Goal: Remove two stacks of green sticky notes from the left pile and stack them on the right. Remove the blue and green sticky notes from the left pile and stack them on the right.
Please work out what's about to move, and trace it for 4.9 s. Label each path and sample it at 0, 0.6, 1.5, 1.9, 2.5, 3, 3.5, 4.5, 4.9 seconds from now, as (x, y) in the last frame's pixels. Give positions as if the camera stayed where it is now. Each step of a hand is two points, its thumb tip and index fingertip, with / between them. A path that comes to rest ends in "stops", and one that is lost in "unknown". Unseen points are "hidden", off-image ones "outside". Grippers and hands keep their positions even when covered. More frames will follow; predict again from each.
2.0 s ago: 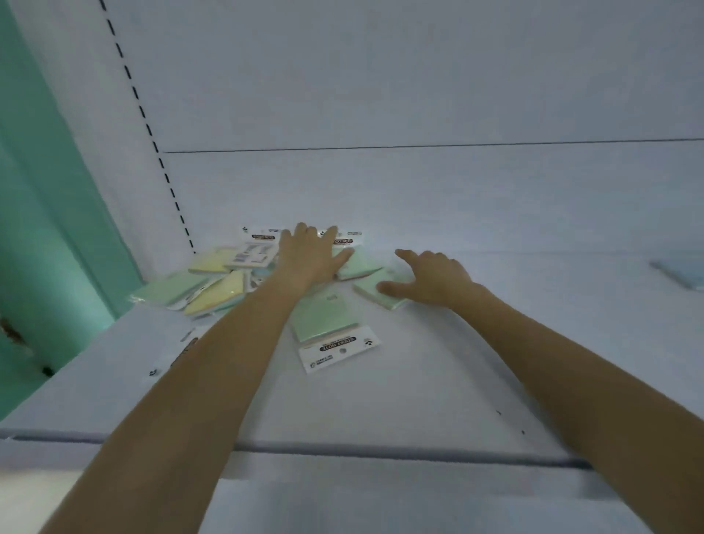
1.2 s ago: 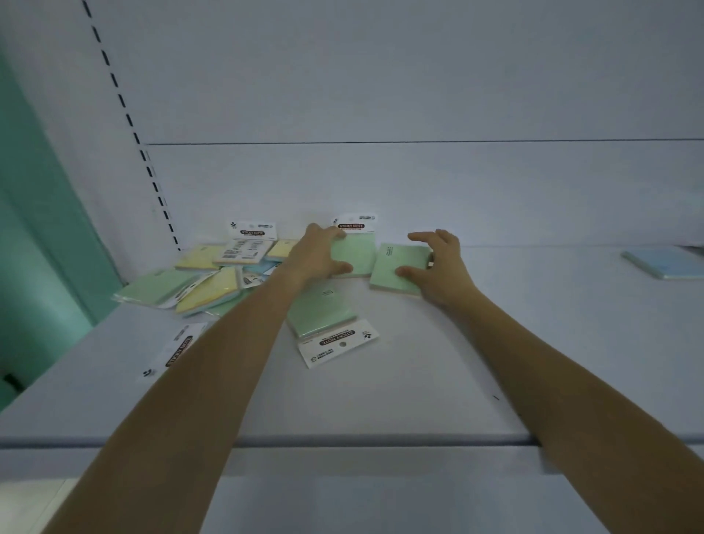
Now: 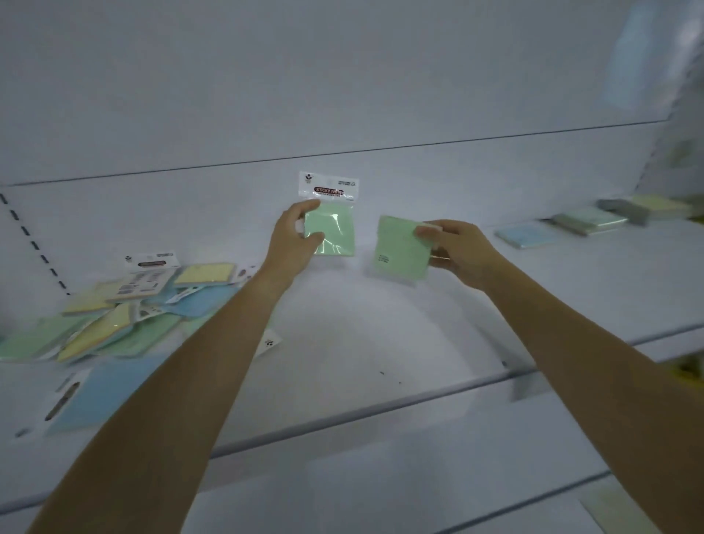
green sticky note pack: (329, 222) (600, 216) (610, 186) (626, 190) (627, 188) (652, 191) (654, 196) (685, 197) hidden
green sticky note pack: (403, 249) (612, 245) (582, 203) (577, 212) (567, 219) hidden hidden hidden hidden
left hand: (319, 239)/(319, 205) (547, 231)/(542, 200) (552, 204)/(535, 182) (564, 207)/(542, 189) (568, 206)/(542, 189) (600, 205)/(569, 189) (599, 207)/(581, 201) (524, 234)/(495, 224) (321, 287)/(294, 267)
right hand: (417, 232)/(411, 233) (657, 241)/(648, 216) (628, 198)/(611, 181) (626, 202)/(609, 185) (612, 209)/(594, 199) (631, 199)/(623, 179) (661, 250)/(640, 216) (579, 241)/(557, 233) (392, 287)/(375, 275)

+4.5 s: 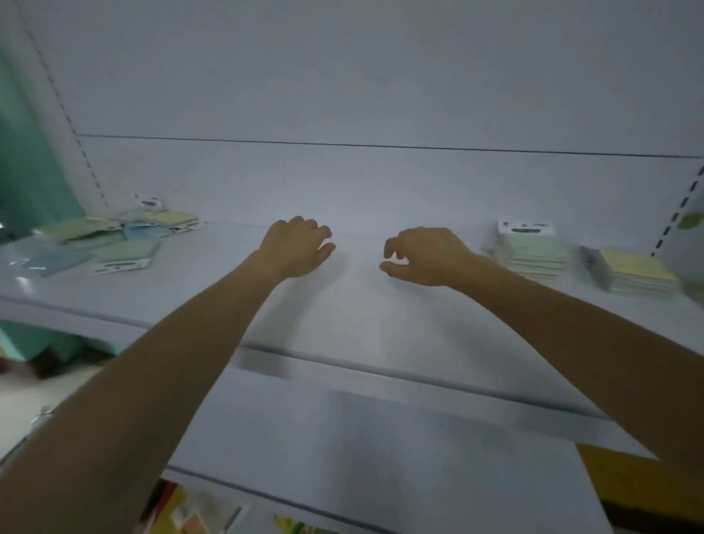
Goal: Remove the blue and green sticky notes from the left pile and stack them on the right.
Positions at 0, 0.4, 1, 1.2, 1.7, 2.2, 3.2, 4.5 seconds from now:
blue sticky note pack: (53, 260) (53, 260) (70, 267) (72, 265) (81, 263) (75, 261) (65, 258) (387, 236)
green sticky note pack: (124, 253) (124, 253) (124, 253) (122, 258) (120, 255) (107, 257) (117, 254) (498, 246)
left hand: (332, 239)/(328, 226) (104, 226)/(110, 210) (39, 262)/(33, 249) (42, 260)/(42, 242) (36, 268)/(56, 230) (41, 266)/(61, 258) (41, 266)/(58, 241) (371, 251)/(373, 214)
right hand: (378, 259)/(382, 250) (164, 243)/(178, 235) (108, 238)/(133, 225) (92, 242)/(129, 231) (99, 259)/(138, 232) (116, 255)/(129, 256) (130, 250)/(146, 224) (527, 277)/(532, 227)

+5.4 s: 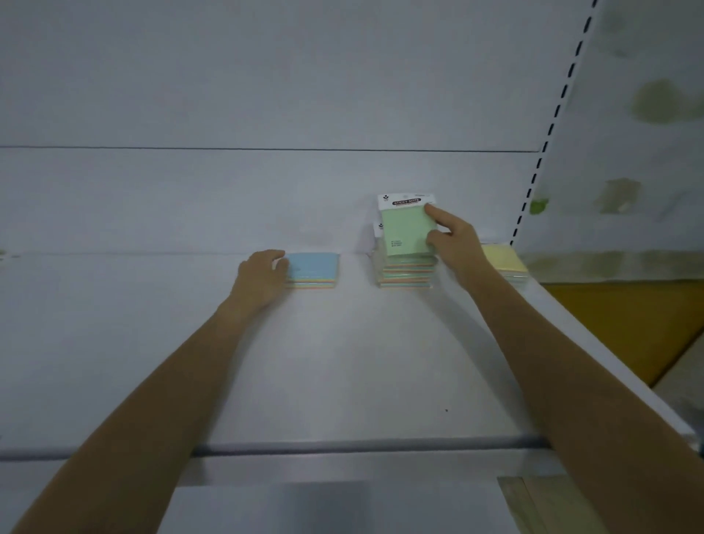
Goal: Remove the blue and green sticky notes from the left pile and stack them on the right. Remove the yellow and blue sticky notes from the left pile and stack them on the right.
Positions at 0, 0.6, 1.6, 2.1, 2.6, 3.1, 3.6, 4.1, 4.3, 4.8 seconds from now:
yellow sticky note pack: outside outside outside outside outside outside (36, 275) (17, 280) (4, 278) (47, 287)
blue sticky note pack: outside outside outside outside outside outside outside (6, 297) (17, 294) (61, 285)
left hand: (281, 259)/(280, 252) (257, 279)/(246, 283) (166, 268)/(161, 247) outside outside outside outside outside outside outside
right hand: (431, 237)/(426, 208) (418, 244)/(415, 229) (229, 297)/(232, 276) outside outside outside outside outside/(25, 268) outside/(19, 272) (64, 289)/(66, 258)

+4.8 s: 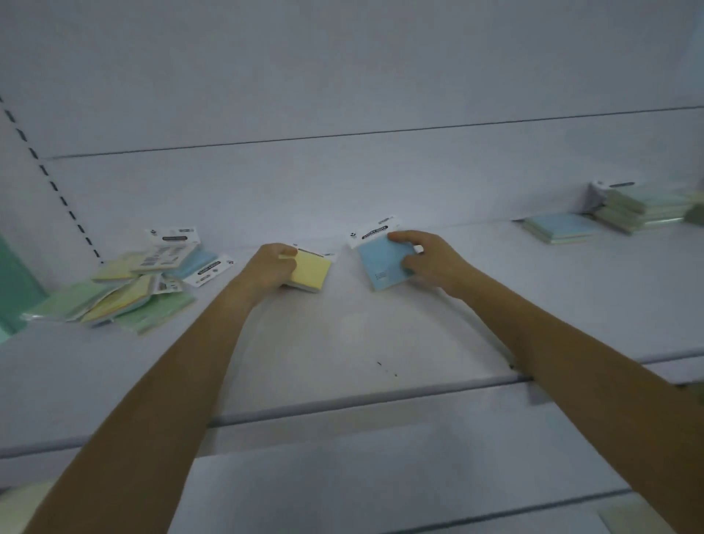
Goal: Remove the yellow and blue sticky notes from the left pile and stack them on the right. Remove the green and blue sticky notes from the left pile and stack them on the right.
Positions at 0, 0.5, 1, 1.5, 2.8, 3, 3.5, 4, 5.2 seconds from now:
yellow sticky note pack: (308, 271) (410, 210) (499, 219) (489, 199) outside outside outside outside hidden
blue sticky note pack: (385, 259) (514, 236) (592, 199) (558, 219) (568, 222) stops
left hand: (288, 261)/(296, 246) (399, 218)/(402, 188) (508, 227)/(493, 203) (496, 207)/(480, 182) outside outside outside/(700, 189) outside (352, 274)/(321, 249)
right hand: (409, 259)/(390, 234) (545, 246)/(530, 213) (627, 207)/(610, 180) (591, 220)/(576, 208) outside outside outside outside (437, 278)/(414, 253)

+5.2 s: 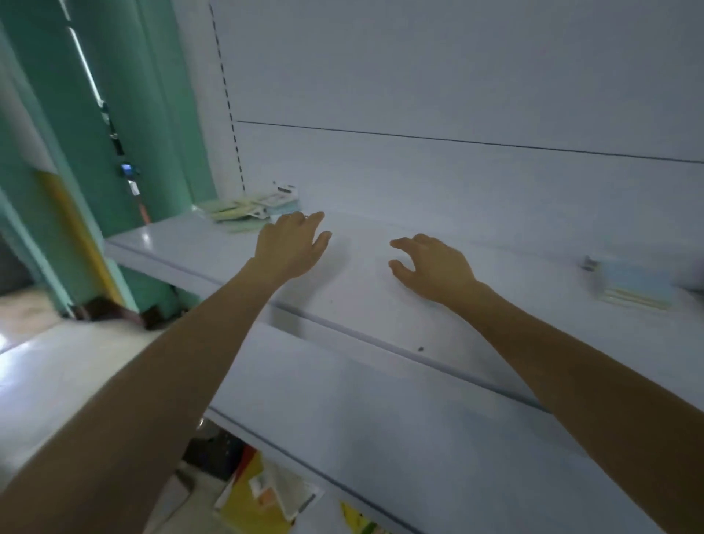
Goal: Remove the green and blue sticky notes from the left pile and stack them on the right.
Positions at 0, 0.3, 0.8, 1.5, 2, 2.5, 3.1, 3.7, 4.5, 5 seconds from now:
green sticky note pack: (277, 198) (277, 198) (277, 198) (284, 204) (289, 206) (293, 209) (280, 193) (294, 192) (461, 243) (513, 240)
blue sticky note pack: (285, 208) (285, 208) (285, 208) (300, 218) (317, 223) (322, 225) (318, 204) (337, 202) (562, 284) (623, 260)
left hand: (327, 231)/(320, 211) (238, 210)/(234, 194) (243, 193)/(247, 184) (274, 206)/(263, 206) (276, 212)/(282, 196) (283, 215)/(282, 208) (261, 188)/(271, 168) (278, 197)/(290, 167) (442, 248)/(450, 217) (493, 241)/(499, 211)
right hand: (391, 258)/(390, 237) (304, 222)/(306, 205) (278, 213)/(274, 207) (292, 212)/(308, 214) (327, 213)/(317, 214) (309, 222)/(343, 212) (322, 206)/(317, 196) (337, 208)/(342, 184) (582, 300)/(584, 264) (651, 269)/(652, 237)

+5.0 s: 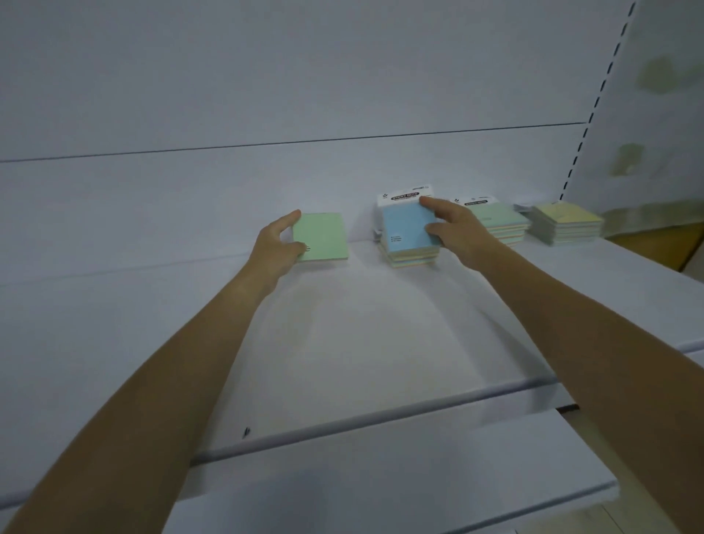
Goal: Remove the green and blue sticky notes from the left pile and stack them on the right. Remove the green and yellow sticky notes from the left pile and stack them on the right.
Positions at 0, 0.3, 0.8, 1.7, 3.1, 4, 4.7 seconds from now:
green sticky note pack: (320, 237) (324, 230) (342, 226) (468, 193) (522, 205) hidden hidden
blue sticky note pack: (408, 225) (403, 225) (402, 232) (440, 231) (440, 231) hidden hidden
left hand: (302, 245)/(296, 211) (306, 241)/(296, 210) (320, 237)/(309, 205) (441, 206)/(424, 176) (419, 231)/(401, 212) outside outside
right hand: (428, 228)/(419, 200) (423, 220)/(416, 200) (421, 229)/(413, 219) (489, 289)/(472, 266) (493, 285)/(474, 263) outside outside

